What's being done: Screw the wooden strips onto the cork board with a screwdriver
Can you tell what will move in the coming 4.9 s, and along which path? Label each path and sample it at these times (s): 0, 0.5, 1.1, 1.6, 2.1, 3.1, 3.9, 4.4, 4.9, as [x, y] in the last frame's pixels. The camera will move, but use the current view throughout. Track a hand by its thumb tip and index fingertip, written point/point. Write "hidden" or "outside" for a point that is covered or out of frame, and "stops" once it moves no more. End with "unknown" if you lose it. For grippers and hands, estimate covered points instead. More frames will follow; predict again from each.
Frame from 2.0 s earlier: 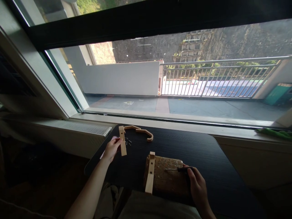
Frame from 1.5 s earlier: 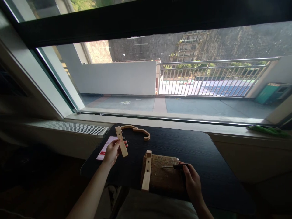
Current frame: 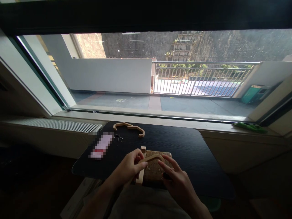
wooden hook strip with two holes: [150, 159] [151, 161] [153, 168] [152, 166] [151, 165] [150, 166] [150, 166] stops
black-handled screwdriver: [167, 175] [168, 180] [169, 153] [158, 150] [156, 150] [156, 152] [158, 156] stops
left hand: [149, 163]/[143, 162] [137, 145]/[145, 145] [150, 182]/[151, 173] [148, 186]/[156, 177] [146, 186]/[154, 177] [148, 185]/[154, 176] [150, 186]/[155, 177] [147, 187]/[152, 178] [145, 186]/[150, 177]
right hand: [167, 175]/[157, 162] [163, 181]/[160, 175] [164, 152]/[159, 143] [154, 150]/[149, 144] [152, 151]/[148, 146] [153, 152]/[149, 148] [155, 155]/[152, 146] [154, 154]/[152, 148] [155, 156]/[151, 153]

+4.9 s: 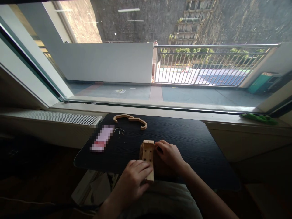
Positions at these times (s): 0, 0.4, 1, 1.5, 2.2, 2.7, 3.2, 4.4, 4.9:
black-handled screwdriver: [160, 150] [164, 151] [167, 158] [164, 158] [163, 157] [163, 156] stops
left hand: [149, 179]/[154, 171] [155, 178]/[159, 170] [159, 184]/[160, 168] [144, 154]/[147, 147] [146, 155]/[147, 148] [119, 135]/[122, 133] [115, 135]/[121, 133] [116, 133]/[118, 135] [119, 134]/[120, 136]
right hand: [158, 149]/[153, 146] [163, 150]/[158, 148] [164, 156]/[161, 155] [158, 155]/[156, 150] [156, 158]/[154, 149] [157, 157]/[155, 148] [160, 156]/[158, 145] [161, 156]/[158, 153] [161, 155]/[159, 153]

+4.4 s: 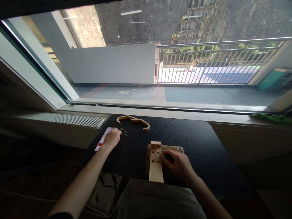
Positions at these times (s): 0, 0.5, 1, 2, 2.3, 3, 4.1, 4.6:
black-handled screwdriver: [168, 158] [168, 157] [168, 157] [168, 157] [168, 157] [168, 158] [178, 158] [180, 159]
small dark screw: hidden hidden [126, 135] [126, 140] [127, 142] [127, 143] [131, 142] [147, 147]
left hand: [119, 134]/[121, 136] [122, 135]/[123, 137] [125, 137]/[126, 138] [126, 143]/[127, 139] [126, 143]/[127, 140] [125, 143]/[127, 142] [130, 142]/[130, 141] [148, 148]/[148, 147]
right hand: [164, 158]/[161, 155] [164, 157]/[162, 155] [165, 157]/[163, 155] [165, 156]/[163, 156] [165, 157]/[163, 156] [165, 157]/[163, 156] [173, 157]/[171, 152] [174, 158]/[172, 155]

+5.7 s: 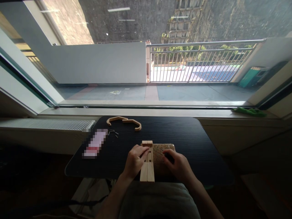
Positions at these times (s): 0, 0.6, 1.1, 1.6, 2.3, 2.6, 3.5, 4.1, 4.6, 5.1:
black-handled screwdriver: [169, 157] [169, 157] [169, 157] [169, 158] [168, 159] [169, 154] [154, 142] stops
right hand: [163, 157]/[162, 155] [164, 157]/[162, 155] [164, 157]/[162, 155] [164, 157]/[162, 155] [164, 160]/[160, 154] [165, 154]/[161, 151] [157, 140]/[154, 137] [155, 140]/[153, 137] [159, 135]/[156, 135] [159, 133]/[157, 133]

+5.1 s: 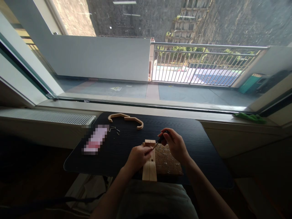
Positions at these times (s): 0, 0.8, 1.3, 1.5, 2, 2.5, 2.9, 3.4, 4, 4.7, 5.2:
right hand: [163, 133]/[161, 133] [157, 141]/[148, 131] [157, 140]/[149, 134] [157, 140]/[149, 135] [156, 140]/[151, 136] [154, 140]/[149, 133] [154, 139]/[150, 132] [157, 140]/[148, 130] [156, 140]/[149, 133] [158, 140]/[149, 127] [157, 142]/[148, 134]

